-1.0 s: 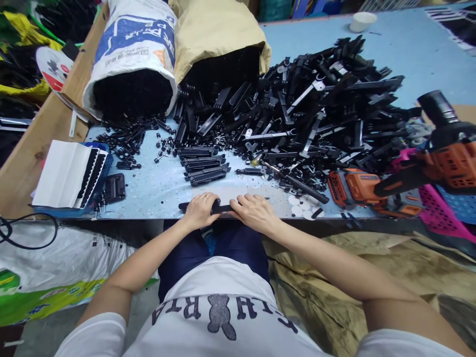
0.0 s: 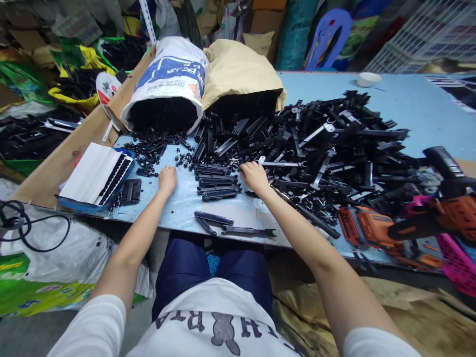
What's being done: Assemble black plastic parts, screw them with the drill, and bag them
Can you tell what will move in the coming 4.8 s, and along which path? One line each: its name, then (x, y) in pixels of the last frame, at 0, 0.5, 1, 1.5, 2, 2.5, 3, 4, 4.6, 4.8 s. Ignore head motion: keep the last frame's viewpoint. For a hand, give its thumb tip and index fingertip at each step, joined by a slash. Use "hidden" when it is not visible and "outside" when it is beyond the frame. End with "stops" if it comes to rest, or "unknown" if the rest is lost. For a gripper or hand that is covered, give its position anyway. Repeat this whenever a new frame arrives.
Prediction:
black hinged plastic base: (214, 218) (214, 219) (214, 217) (216, 219) (215, 217) (216, 219) (215, 220) (219, 222) (249, 282) (240, 259)
black forked plastic arm: (249, 232) (249, 232) (249, 232) (249, 232) (249, 232) (249, 232) (246, 233) (243, 225) (277, 294) (261, 268)
left hand: (175, 172)/(176, 171) (195, 210)/(197, 211) (198, 214)/(201, 209) (198, 216)/(201, 208) (198, 216)/(201, 210) (197, 217)/(201, 210) (205, 219)/(205, 210) (231, 235)/(227, 218) (221, 272)/(250, 257) (236, 276)/(249, 237)
right hand: (243, 172)/(241, 171) (244, 173)/(242, 174) (246, 179)/(241, 177) (250, 179)/(249, 180) (245, 172)/(245, 171) (242, 182)/(242, 177) (234, 223)/(230, 217) (237, 234)/(233, 220) (262, 254)/(242, 234) (246, 222)/(238, 208)

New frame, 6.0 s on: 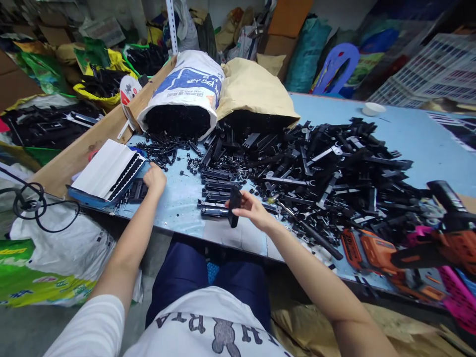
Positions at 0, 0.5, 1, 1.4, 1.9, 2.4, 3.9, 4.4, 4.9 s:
black hinged plastic base: (234, 205) (238, 232) (239, 222) (242, 226) (247, 227) (253, 223) (234, 229) (229, 230) (229, 230)
black forked plastic arm: (289, 180) (289, 180) (289, 180) (289, 180) (289, 180) (289, 180) (283, 180) (253, 244) (253, 241)
right hand: (233, 211)/(233, 198) (245, 240)/(242, 225) (242, 233)/(237, 214) (239, 237)/(242, 215) (255, 240)/(254, 216) (253, 233)/(255, 208) (287, 180)/(285, 176) (254, 253)/(261, 250) (257, 245)/(262, 242)

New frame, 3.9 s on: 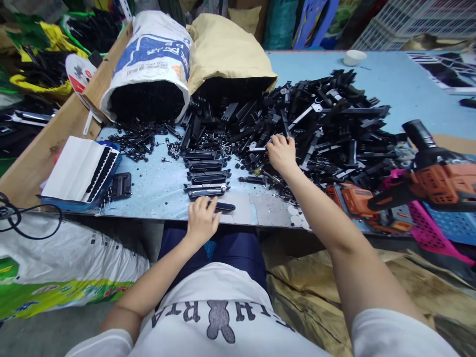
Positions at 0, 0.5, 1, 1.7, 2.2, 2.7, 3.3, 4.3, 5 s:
black hinged plastic base: (221, 206) (217, 208) (216, 208) (229, 205) (229, 205) (227, 206) (228, 207) (235, 207) (228, 210)
black forked plastic arm: (265, 149) (242, 216) (241, 214) (252, 214) (256, 216) (256, 216) (256, 216) (260, 215) (253, 215)
left hand: (219, 214)/(216, 199) (230, 210)/(231, 203) (234, 220)/(228, 206) (242, 172)/(241, 169) (228, 168)/(231, 167) (205, 200)/(209, 204) (211, 203)/(214, 200) (232, 219)/(230, 204) (239, 218)/(235, 203)
right hand: (269, 148)/(267, 145) (244, 225)/(251, 220) (245, 217)/(250, 213) (257, 212)/(259, 206) (253, 167)/(251, 168) (248, 170)/(251, 168) (239, 174)/(230, 164) (246, 214)/(243, 204) (248, 219)/(251, 208)

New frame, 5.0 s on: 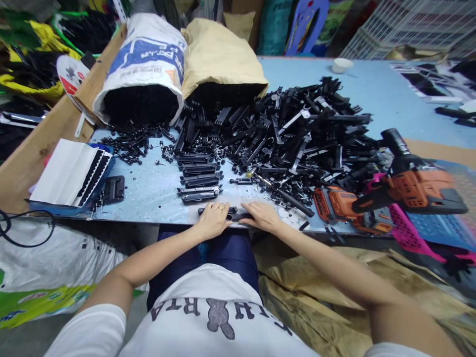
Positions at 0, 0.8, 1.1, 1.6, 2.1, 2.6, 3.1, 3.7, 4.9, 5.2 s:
black hinged plastic base: (221, 211) (210, 224) (210, 228) (204, 249) (215, 234) (218, 230) (224, 207) (219, 214) (220, 214) (226, 213)
black forked plastic arm: (245, 216) (241, 216) (242, 219) (239, 234) (237, 234) (234, 229) (244, 218) (261, 219) stops
short black plastic link: hidden hidden hidden hidden (224, 231) (224, 222) (204, 209) (207, 214) (210, 211) (211, 210)
left hand: (232, 220)/(228, 205) (213, 202)/(212, 216) (217, 208)/(223, 221) (219, 249)/(217, 247) (210, 249)/(211, 246) (214, 243)/(210, 234) (189, 218)/(187, 213) (209, 218)/(203, 221) (210, 215)/(204, 220) (214, 214)/(207, 217)
right hand: (240, 220)/(244, 209) (238, 204)/(245, 225) (237, 207)/(246, 231) (233, 222)/(246, 241) (237, 225)/(254, 231) (234, 219)/(250, 223) (249, 212)/(258, 214) (201, 205)/(207, 204) (204, 200)/(204, 199) (214, 187)/(218, 176)

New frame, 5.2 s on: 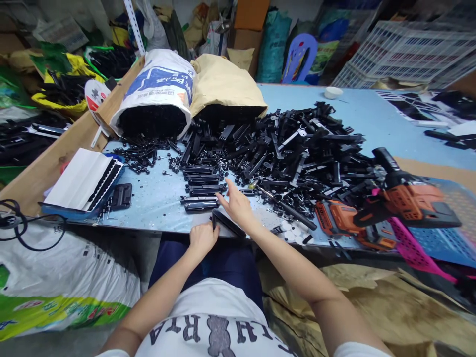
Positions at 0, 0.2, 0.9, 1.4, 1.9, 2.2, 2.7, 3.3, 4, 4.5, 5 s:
black hinged plastic base: (229, 224) (227, 218) (222, 250) (232, 215) (232, 215) (232, 215) (232, 215) (234, 216) (230, 209) (231, 205) (232, 203)
black forked plastic arm: (274, 231) (274, 231) (280, 216) (262, 210) (262, 210) (262, 210) (262, 210) (287, 212) hidden hidden hidden
short black plastic link: (214, 221) (215, 216) (189, 240) (219, 236) (467, 215) hidden hidden hidden hidden hidden hidden
short black plastic link: (248, 193) (248, 193) (248, 193) (248, 193) (248, 193) (248, 193) (249, 191) (247, 185) (222, 204) hidden hidden
left hand: (217, 225)/(210, 228) (217, 222)/(211, 225) (173, 242)/(168, 240) (215, 239)/(213, 234) (195, 213)/(197, 207) (236, 192)/(234, 188) (252, 194)/(245, 187) (246, 192)/(243, 185) (217, 211)/(220, 199) (219, 211)/(222, 198) (222, 203)/(228, 190)
right hand: (219, 197)/(222, 187) (218, 217)/(219, 211) (235, 255)/(221, 239) (229, 232)/(225, 213) outside (322, 204)/(328, 198) (226, 221)/(226, 211) (237, 222)/(228, 210) (228, 209)/(223, 193) (231, 213)/(229, 192) (228, 212)/(235, 187)

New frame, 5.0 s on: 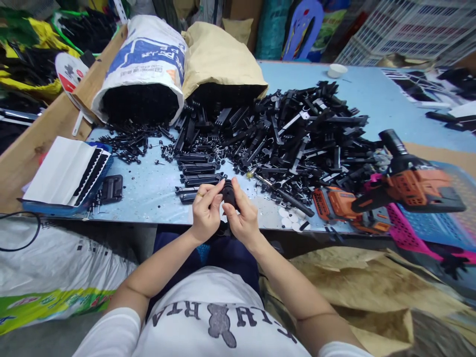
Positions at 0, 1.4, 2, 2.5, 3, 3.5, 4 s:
black hinged plastic base: (229, 194) (230, 213) (225, 215) (225, 217) (223, 218) (238, 228) (228, 298)
black forked plastic arm: hidden (257, 213) (257, 213) (257, 213) (257, 213) (261, 237) (252, 335)
short black plastic link: hidden (215, 224) (213, 214) (213, 215) (215, 214) hidden hidden
left hand: (219, 195)/(225, 180) (213, 211)/(208, 205) (220, 222)/(212, 225) (220, 223)/(214, 227) (221, 221)/(214, 224) (240, 230)/(231, 219) (216, 283)/(222, 283)
right hand: (225, 204)/(232, 176) (226, 176)/(224, 172) (217, 206)/(214, 201) (218, 213)/(210, 202) (226, 215)/(213, 203) (254, 241)/(264, 228) (277, 295)/(251, 287)

